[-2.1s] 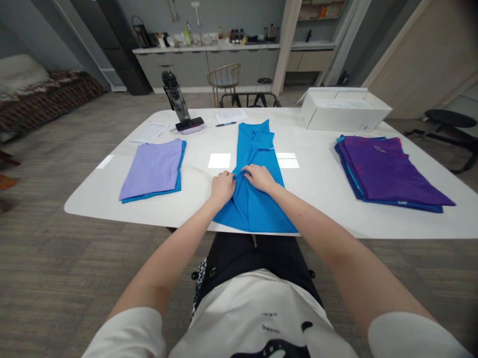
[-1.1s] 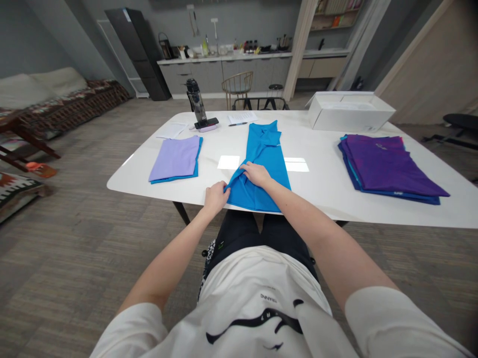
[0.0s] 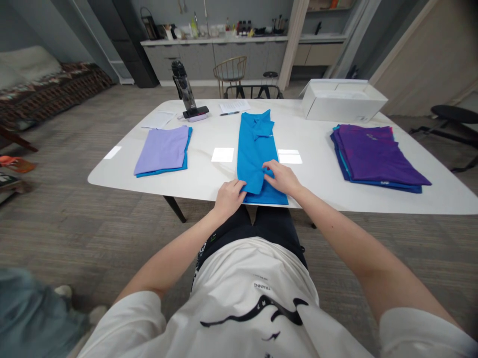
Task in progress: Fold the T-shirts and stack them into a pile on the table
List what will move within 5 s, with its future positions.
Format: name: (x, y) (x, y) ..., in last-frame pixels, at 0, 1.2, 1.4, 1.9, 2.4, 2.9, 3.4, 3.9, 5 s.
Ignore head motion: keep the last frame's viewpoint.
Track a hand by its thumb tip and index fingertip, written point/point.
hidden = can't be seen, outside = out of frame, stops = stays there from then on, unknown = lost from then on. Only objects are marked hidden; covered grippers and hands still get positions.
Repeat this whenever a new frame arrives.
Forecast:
blue T-shirt: (257, 155) (258, 156) (258, 156) (258, 156) (258, 143) (257, 141) (258, 139) (259, 133) (257, 138)
left hand: (242, 190)/(245, 187) (234, 191)/(247, 195) (237, 195)/(245, 197) (243, 196)/(244, 197) (245, 152)/(244, 154) (250, 154)/(247, 155) (247, 146)/(245, 148) (248, 115)/(249, 117) (254, 117)/(256, 115)
right hand: (264, 175)/(260, 169) (268, 195)/(264, 195) (277, 193)/(272, 197) (282, 195)/(281, 195) (280, 158)/(279, 159) (269, 157)/(276, 160) (273, 145)/(277, 153) (274, 113)/(276, 122) (258, 114)/(256, 113)

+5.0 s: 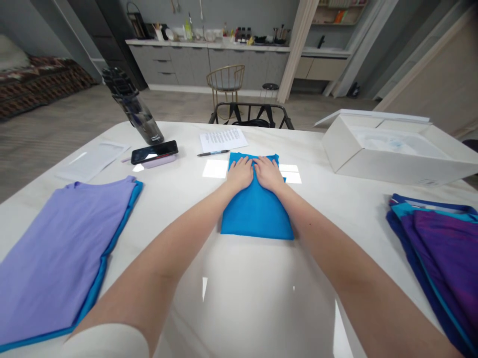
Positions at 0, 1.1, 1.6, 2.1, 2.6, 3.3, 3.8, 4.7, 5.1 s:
blue T-shirt: (255, 199) (256, 190) (255, 197) (255, 206) (256, 211) (262, 300) (260, 267) (263, 273) (268, 280)
left hand: (252, 167)/(255, 160) (255, 209)/(256, 194) (256, 231)/(251, 208) (233, 241)/(240, 223) (222, 242)/(229, 240) outside (231, 235)/(230, 216) (245, 221)/(241, 211) (257, 218)/(253, 213)
right hand: (258, 163)/(255, 157) (257, 205)/(257, 192) (258, 226)/(261, 206) (277, 250)/(273, 230) (282, 249)/(284, 242) outside (284, 230)/(293, 215) (289, 225)/(289, 218) (308, 234)/(310, 225)

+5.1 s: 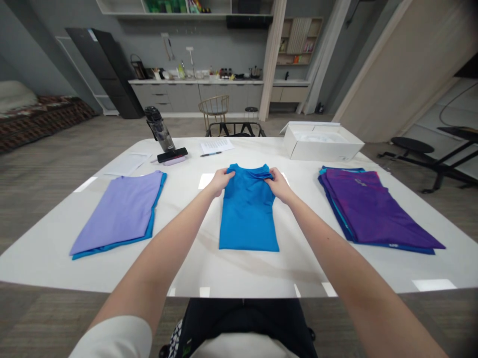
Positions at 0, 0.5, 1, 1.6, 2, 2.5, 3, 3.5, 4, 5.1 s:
blue T-shirt: (248, 207) (279, 213) (407, 227) (399, 216) (364, 210) (364, 212) (364, 211) (372, 203) (371, 207) (371, 207)
left hand: (239, 173)/(237, 174) (280, 173)/(283, 171) unknown
right hand: (265, 178)/(266, 175) (315, 188)/(314, 183) (469, 195)/(469, 186) (432, 175)/(427, 167) (375, 175)/(371, 173) (359, 175)/(355, 174) (360, 185)/(360, 179) (387, 226)/(382, 214) (328, 228)/(323, 228) (172, 216)/(172, 219)

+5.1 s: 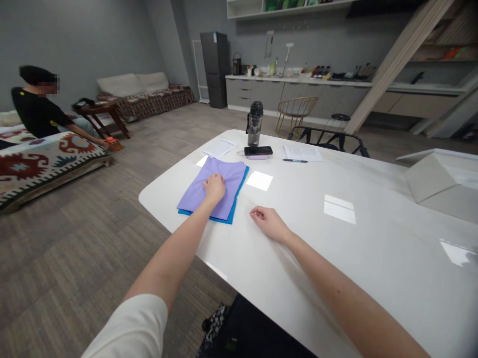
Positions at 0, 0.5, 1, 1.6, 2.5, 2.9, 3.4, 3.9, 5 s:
lavender printed T-shirt: (214, 187) (258, 193) (401, 254) (408, 274) (411, 260) (429, 282) (435, 287) (427, 285) (370, 254)
left hand: (223, 181)/(223, 180) (294, 200)/(297, 201) (457, 338)/(453, 341) (362, 231)/(348, 212) (354, 241)/(354, 232) (353, 257)/(360, 250) (361, 270)/(360, 272) (370, 266)/(360, 261) (319, 201)/(313, 198)
right hand: (254, 214)/(251, 216) (312, 217)/(307, 215) (415, 256)/(406, 251) (386, 285)/(382, 272) (352, 260)/(359, 252) (380, 296)/(373, 294) (391, 304)/(368, 293) (372, 255)/(366, 251) (337, 238)/(333, 237)

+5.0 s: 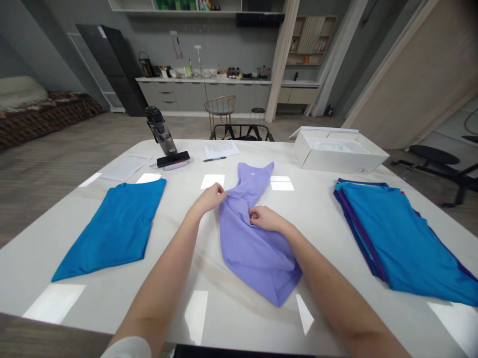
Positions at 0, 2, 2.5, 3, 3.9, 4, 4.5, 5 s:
lavender printed T-shirt: (250, 234) (255, 248) (246, 246) (245, 242) (243, 240) (242, 238) (250, 230) (250, 231)
left hand: (230, 194)/(226, 193) (269, 209)/(272, 198) (233, 183)/(228, 175) (208, 174)/(209, 172) (223, 206)/(218, 191) (222, 206)/(216, 190) (220, 208)/(214, 188) (222, 210)/(218, 187)

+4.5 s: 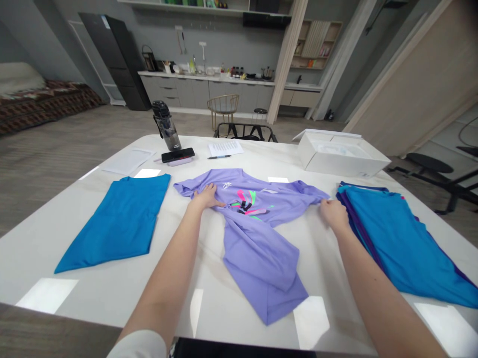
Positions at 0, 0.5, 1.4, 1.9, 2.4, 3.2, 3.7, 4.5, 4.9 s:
lavender printed T-shirt: (254, 229) (254, 230) (255, 222) (256, 216) (259, 213) (255, 211) (257, 220) (253, 239) (255, 242)
left hand: (224, 206)/(219, 186) (227, 207)/(223, 185) (234, 179)/(227, 173) (233, 178)/(234, 173) (257, 215)/(259, 203) (265, 235)/(267, 231) (257, 260)/(263, 258) (222, 271)/(207, 266) (245, 298)/(238, 285)
right hand: (324, 201)/(322, 205) (281, 189)/(283, 187) (279, 178)/(286, 174) (282, 177)/(283, 178) (264, 207)/(264, 198) (277, 227)/(271, 224) (274, 250)/(266, 249) (287, 281)/(289, 274) (286, 290)/(288, 287)

